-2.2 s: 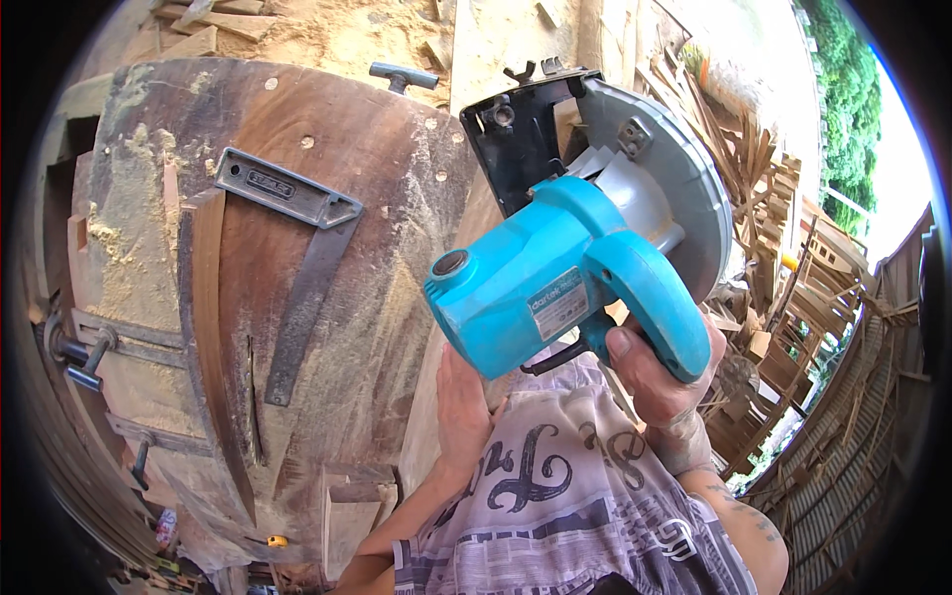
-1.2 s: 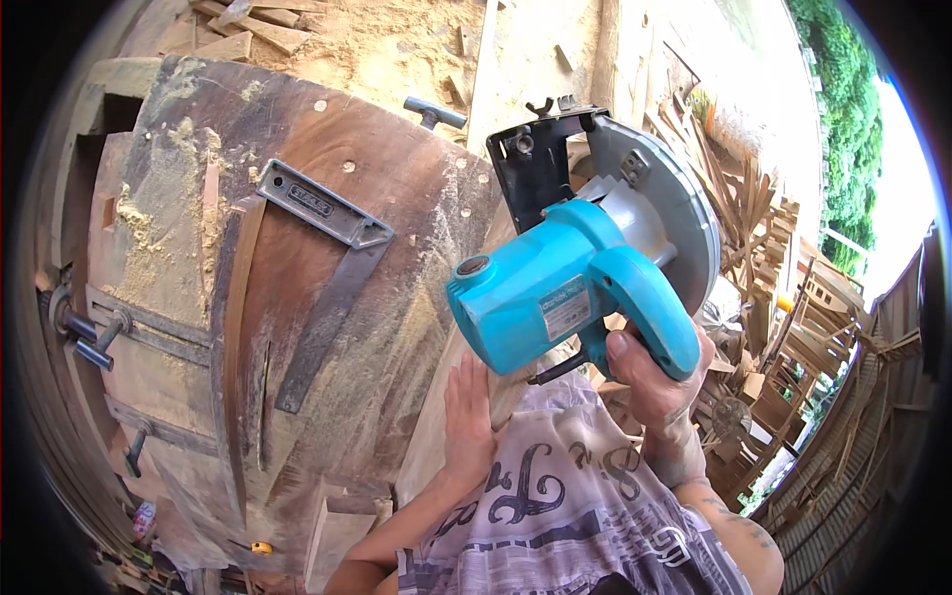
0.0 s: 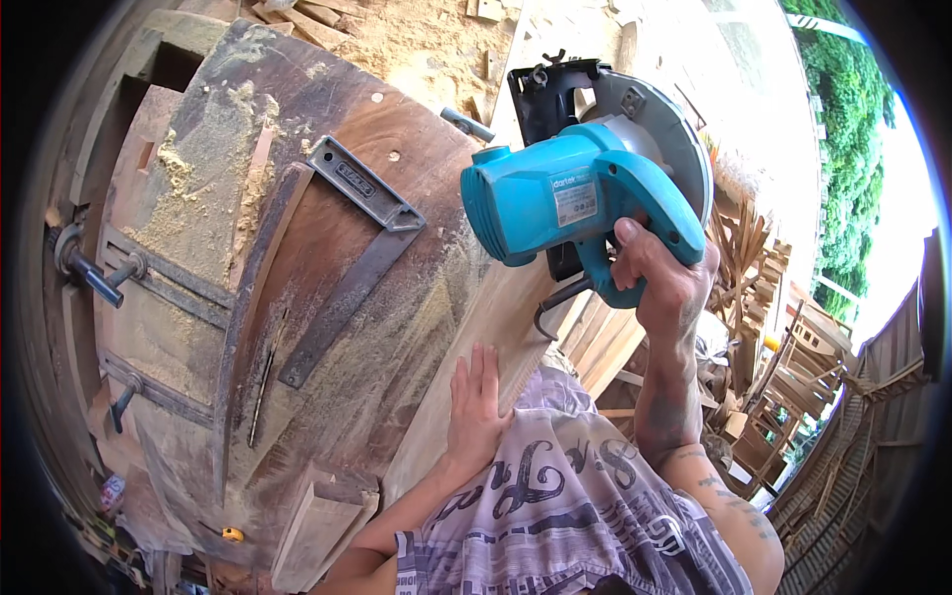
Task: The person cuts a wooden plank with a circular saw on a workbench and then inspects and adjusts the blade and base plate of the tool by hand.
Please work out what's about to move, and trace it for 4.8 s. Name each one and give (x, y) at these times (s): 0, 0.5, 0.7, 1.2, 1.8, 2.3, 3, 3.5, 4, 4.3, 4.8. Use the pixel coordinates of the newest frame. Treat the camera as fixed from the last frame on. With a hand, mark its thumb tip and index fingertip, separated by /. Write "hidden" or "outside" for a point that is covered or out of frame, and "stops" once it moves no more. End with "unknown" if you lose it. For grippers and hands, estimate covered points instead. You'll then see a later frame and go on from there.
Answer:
teal circular saw: (595, 176) (604, 83) (675, 133) (680, 336) (669, 383) (671, 370) (681, 351) (683, 350) (684, 346) (692, 339) (706, 368)
long wooden plank: (491, 335) (493, 333) (491, 338) (543, 371) (539, 358) (541, 382) (555, 438) (548, 440) (566, 465) (568, 582) (568, 582)
left hand: (511, 411)/(488, 350) (514, 408)/(487, 349) (513, 405)/(488, 345) (486, 395)/(460, 341) (453, 389)/(427, 346) (457, 377)/(429, 341) (471, 361)/(420, 337) (469, 359)/(413, 335) (484, 368)/(435, 344) (505, 391)/(488, 387) (597, 514)/(539, 466)
right hand: (623, 223)/(625, 222) (659, 136)/(651, 138) (747, 199)/(733, 181) (692, 350)/(689, 343) (667, 396)/(665, 390) (669, 383)/(669, 377) (680, 365)/(681, 354) (685, 362)/(684, 350) (685, 359)/(684, 347) (704, 359)/(704, 343) (719, 407)/(743, 375)

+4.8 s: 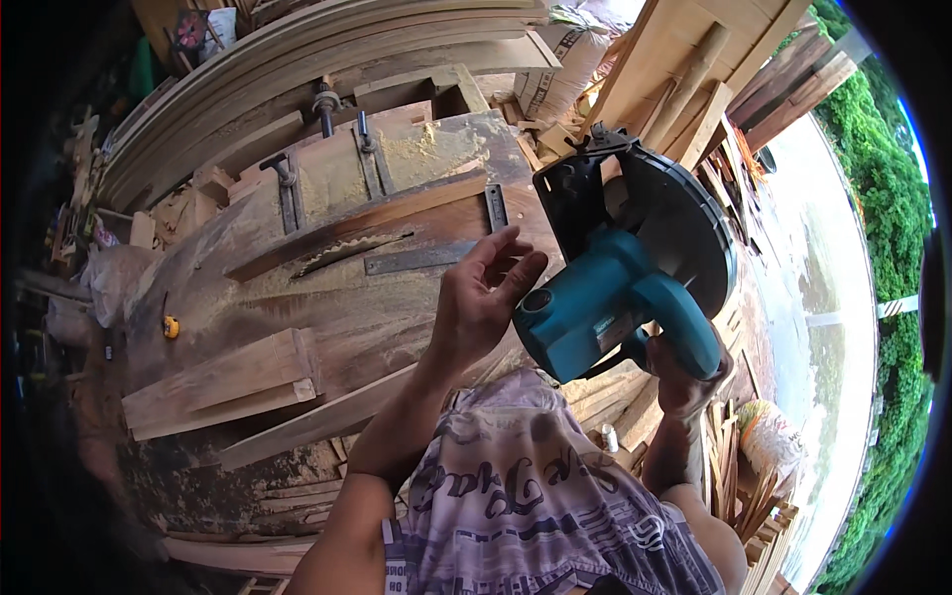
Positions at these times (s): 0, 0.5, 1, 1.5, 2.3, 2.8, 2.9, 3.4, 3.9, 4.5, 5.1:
teal circular saw: (628, 260) (557, 302) (546, 336) (549, 338) (570, 345) (561, 305) (560, 305) (570, 309) (561, 308) (575, 309) (593, 313)
left hand: (536, 257)/(520, 234) (492, 308)/(489, 283) (512, 353)/(512, 316) (515, 348)/(521, 319) (536, 346)/(547, 321) (563, 339)/(563, 319) (569, 338)/(573, 318) (579, 343)/(578, 324) (582, 341)/(584, 326) (572, 338)/(579, 318) (569, 344)/(584, 322)
right hand: (652, 346)/(672, 318) (563, 374)/(570, 356) (546, 409)/(542, 379) (556, 414)/(556, 381) (608, 308)/(618, 292) (640, 303)/(646, 294) (641, 310)/(651, 302) (650, 320)/(666, 308) (664, 324)/(672, 318) (621, 310)/(650, 313) (635, 335)/(650, 329)

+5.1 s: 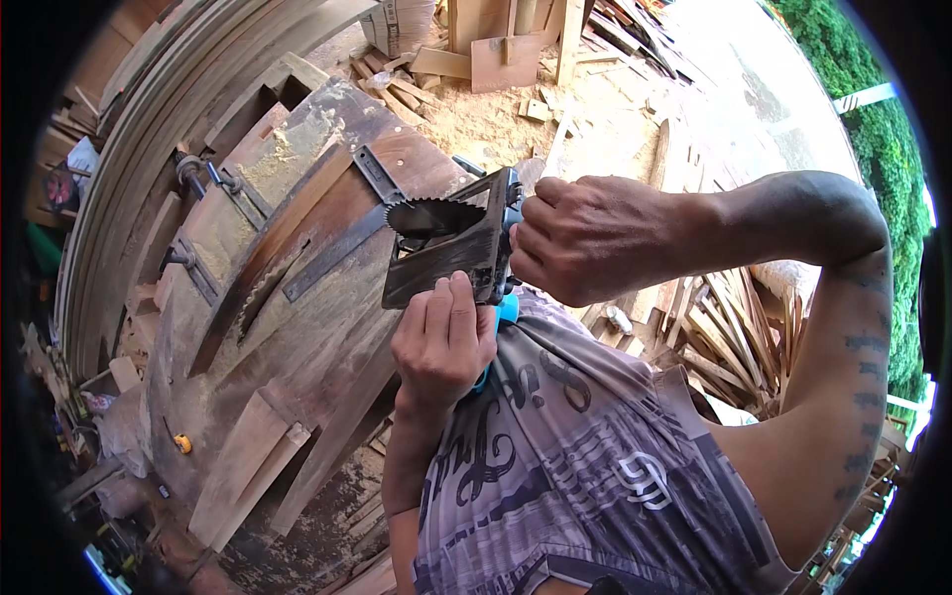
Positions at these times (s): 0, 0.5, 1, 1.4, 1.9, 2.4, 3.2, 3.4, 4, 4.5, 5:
teal circular saw: (469, 253) (480, 259) (470, 269) (465, 268) (465, 272) (467, 270) (463, 270) (461, 270) (450, 264) stops
left hand: (463, 298)/(460, 271) (449, 316)/(448, 288) (445, 315)/(417, 332) (434, 316)/(419, 331) (434, 325)/(428, 297) (432, 325)/(425, 297) (432, 326)/(424, 300) (433, 323)/(424, 297) (436, 317)/(426, 291) stops
right hand: (535, 252)/(550, 237) (516, 318)/(511, 202) (495, 292)/(503, 195) (492, 285)/(506, 197) (504, 282)/(512, 195) (503, 280)/(511, 195) (501, 278)/(504, 193) (504, 280)/(504, 191) (526, 245)/(525, 223) (507, 239)/(539, 261) (525, 242)/(523, 209)

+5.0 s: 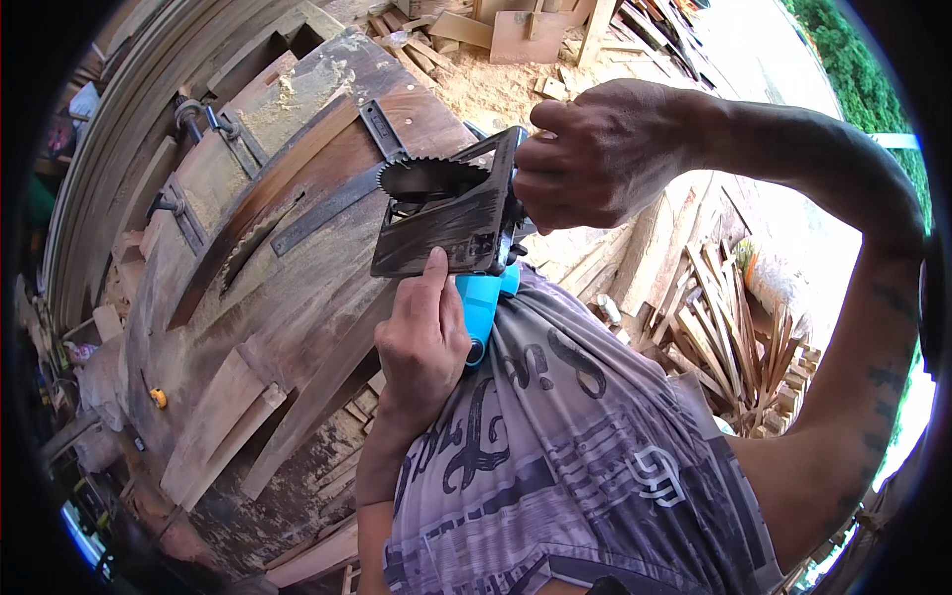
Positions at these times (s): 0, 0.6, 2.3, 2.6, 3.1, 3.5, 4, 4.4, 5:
teal circular saw: (461, 223) (458, 228) (398, 226) (394, 209) (558, 297) (553, 249) (515, 229) (514, 220) (512, 215)
long wooden plank: (345, 357) (345, 357) (345, 357) (345, 357) (345, 357) (345, 357) (345, 357) (456, 227) (452, 228)
left hand: (449, 281)/(442, 252) (454, 288)/(442, 252) (343, 226)/(332, 240) (263, 179)/(270, 186) (510, 252)/(483, 272) (506, 186)/(491, 167) (490, 186)/(495, 170) (489, 179)/(494, 165) (487, 173)/(491, 164)
right hand: (549, 211)/(553, 176) (528, 224)/(571, 215) (436, 308)/(450, 297) (479, 386)/(460, 325) (565, 359)/(570, 338) (529, 309)/(546, 289) (491, 275)/(515, 261) stops

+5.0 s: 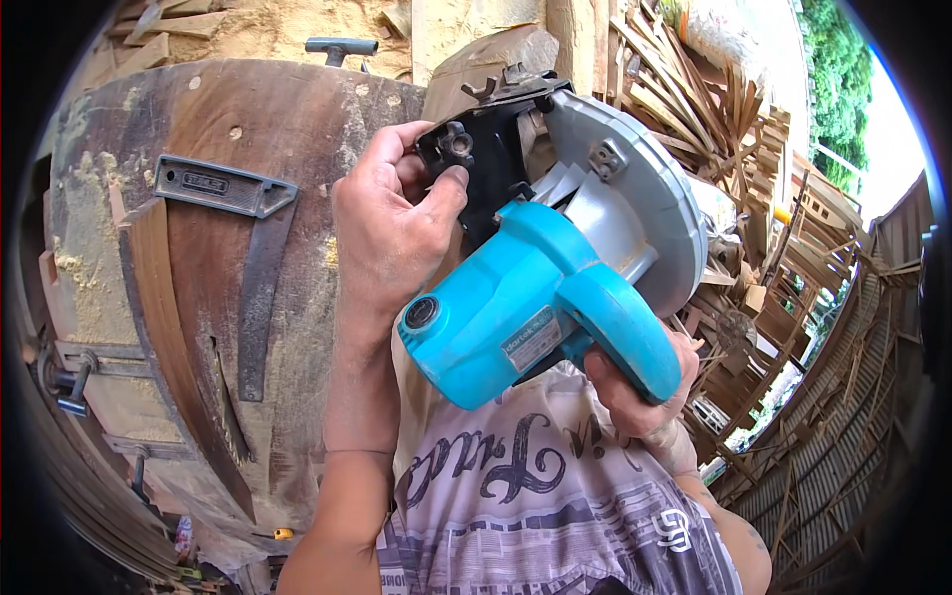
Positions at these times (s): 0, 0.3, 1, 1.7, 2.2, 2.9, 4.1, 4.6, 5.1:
teal circular saw: (559, 250) (559, 246) (555, 240) (554, 237) (553, 232) (550, 220) (546, 195) (540, 183) (540, 186)
long wooden plank: (446, 268) (445, 266) (444, 261) (420, 377) (425, 376) (421, 372) (414, 368) (421, 374) (422, 242)
left hand: (458, 169)/(443, 132) (461, 168)/(443, 130) (456, 164)/(438, 126) (454, 165)/(437, 131) (462, 167)/(439, 141) (460, 168)/(438, 159) (434, 143)/(442, 182) (434, 223)/(448, 210) (505, 350)/(472, 285)
right hand: (587, 368)/(595, 326) (587, 368)/(595, 325) (584, 368)/(594, 327) (586, 368)/(589, 347) (584, 360)/(596, 326) (585, 353)/(598, 315) (583, 336)/(594, 290) (579, 329)/(591, 285) (581, 334)/(587, 282)

